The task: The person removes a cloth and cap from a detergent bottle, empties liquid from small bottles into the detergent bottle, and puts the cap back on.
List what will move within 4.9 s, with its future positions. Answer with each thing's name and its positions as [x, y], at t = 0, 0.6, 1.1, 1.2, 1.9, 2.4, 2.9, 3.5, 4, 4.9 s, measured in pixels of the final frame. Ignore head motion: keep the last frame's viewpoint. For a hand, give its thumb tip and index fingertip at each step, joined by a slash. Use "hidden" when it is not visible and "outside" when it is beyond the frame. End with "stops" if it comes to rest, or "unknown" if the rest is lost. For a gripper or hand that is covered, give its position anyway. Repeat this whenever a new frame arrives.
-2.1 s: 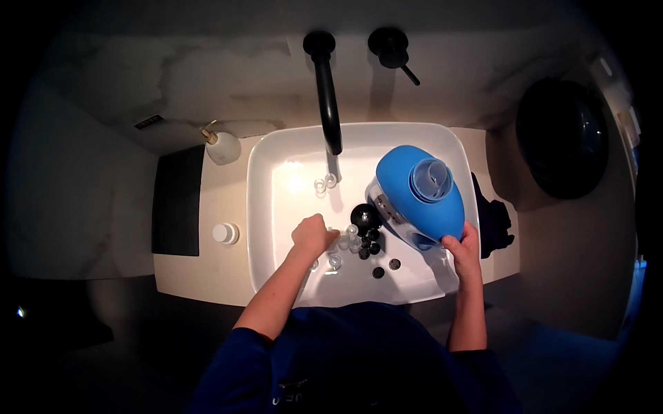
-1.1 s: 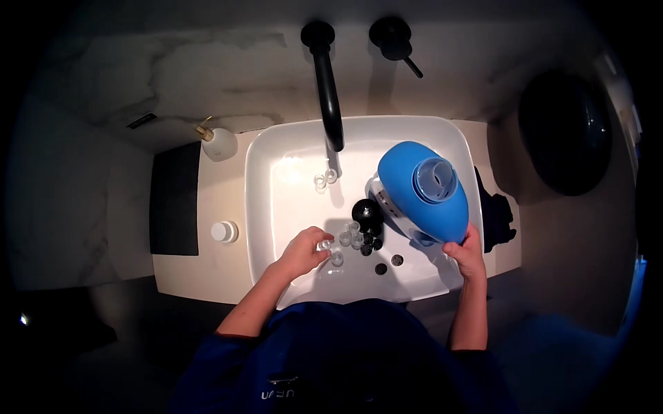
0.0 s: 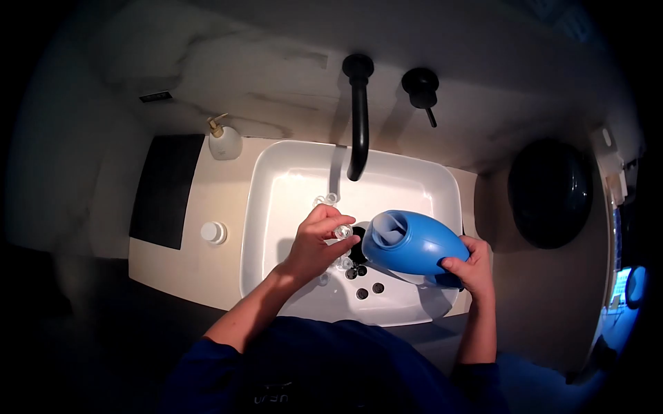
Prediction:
blue detergent bottle: [416, 246] [400, 244] [393, 242] [394, 242] [396, 243] [399, 243] [416, 244] [432, 245] [434, 248] [423, 247]
small clear bottle: [342, 233] [334, 230] [332, 233] [332, 233] [336, 235] [338, 236] [359, 230] [360, 215] stops
small clear bottle: [334, 261] [334, 261] [334, 261] [334, 261] [334, 261] [334, 261] [334, 261] [334, 261] [334, 261] [318, 244]
left hand: [356, 241]/[357, 222] [340, 238]/[340, 218] [337, 239]/[337, 220] [337, 239]/[338, 221] [343, 242]/[344, 223] [345, 245]/[348, 225] [365, 240]/[368, 221] [366, 221]/[367, 208] [336, 250]/[344, 246] [315, 227]/[319, 241]
right hand: [442, 262]/[450, 259] [418, 259]/[437, 255] [407, 258]/[432, 248] [406, 258]/[432, 248] [410, 259]/[434, 251] [411, 261]/[436, 253] [435, 262]/[453, 261] [460, 267]/[460, 266] [467, 270]/[459, 261] [457, 268]/[453, 263]

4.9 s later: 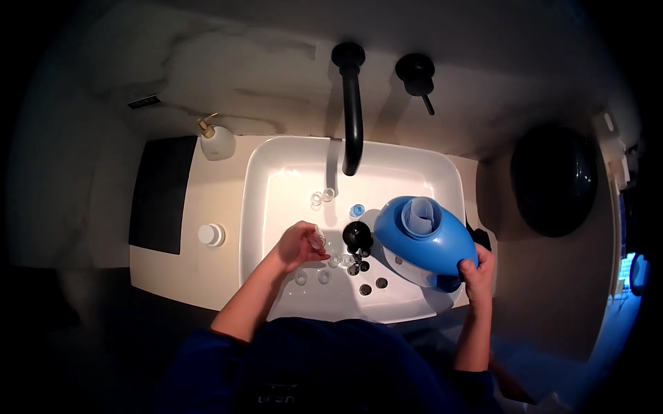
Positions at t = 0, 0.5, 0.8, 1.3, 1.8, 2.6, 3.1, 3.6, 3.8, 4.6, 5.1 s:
blue detergent bottle: [425, 240] [412, 246] [406, 247] [392, 245] [386, 244] [387, 245] [387, 246] [387, 245] [390, 244] [434, 243] [433, 241]
small clear bottle: [317, 241] [323, 229] [331, 235] [326, 232] [323, 235] [323, 236] [323, 236] [325, 235] [326, 235] [337, 218] [340, 223]
left hand: [312, 225]/[317, 239] [331, 239]/[332, 223] [334, 246]/[336, 225] [330, 242]/[332, 221] [327, 243]/[326, 223] [327, 243]/[328, 225] [331, 244]/[330, 225] [330, 244]/[330, 224] [333, 244]/[333, 224] [342, 226]/[345, 211] [332, 265]/[336, 245]
right hand: [461, 261]/[457, 255] [438, 265]/[448, 260] [426, 265]/[445, 262] [407, 262]/[432, 256] [397, 261]/[429, 255] [399, 260]/[430, 254] [400, 262]/[429, 254] [400, 261]/[429, 253] [404, 262]/[431, 254] [456, 260]/[465, 262] [455, 261]/[463, 260]

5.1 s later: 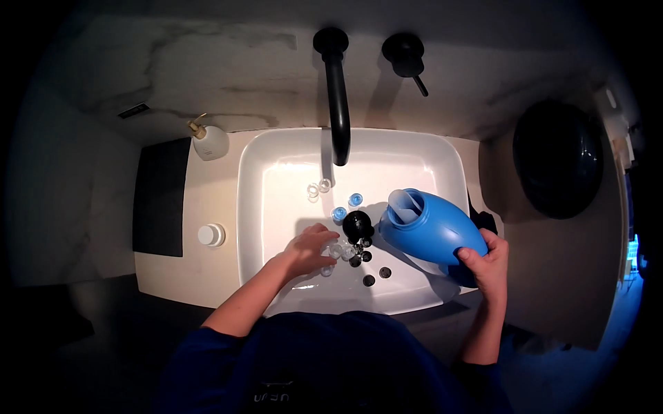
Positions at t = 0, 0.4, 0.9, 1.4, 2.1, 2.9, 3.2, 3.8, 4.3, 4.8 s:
blue detergent bottle: [433, 230] [431, 231] [422, 235] [403, 238] [383, 239] [381, 239] [382, 239] [385, 238] [388, 238] [401, 236]
small clear bottle: [335, 249] [331, 248] [318, 239] [327, 230] [316, 235] [314, 235] [317, 235] [318, 234] [318, 233] [329, 227]
left hand: [332, 257]/[336, 237] [334, 253]/[335, 242] [322, 238]/[323, 238] [332, 241]/[335, 218] [320, 242]/[321, 221] [324, 243]/[319, 222] [324, 242]/[323, 222] [325, 241]/[325, 221] [327, 240]/[327, 221] [337, 234]/[337, 214]
right hand: [456, 250]/[466, 249] [453, 251]/[466, 250] [443, 254]/[461, 254] [420, 259]/[441, 249] [395, 260]/[423, 242] [393, 259]/[424, 246] [397, 256]/[427, 249] [398, 258]/[426, 245] [400, 259]/[429, 246] [416, 258]/[440, 247]

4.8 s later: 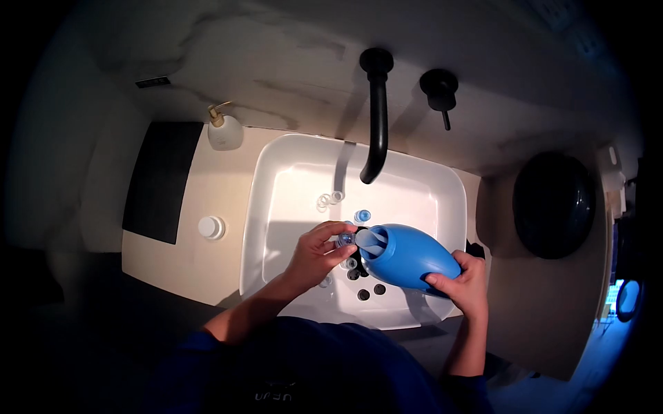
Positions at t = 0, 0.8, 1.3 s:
blue detergent bottle: [410, 258] [437, 257] [457, 269]
small clear bottle: [345, 240] [331, 229] hidden
left hand: [351, 248]/[355, 229] [337, 237]/[335, 220] [344, 275]/[349, 263]
right hand: [424, 279]/[443, 272] [453, 280]/[462, 280] [458, 284]/[460, 272]

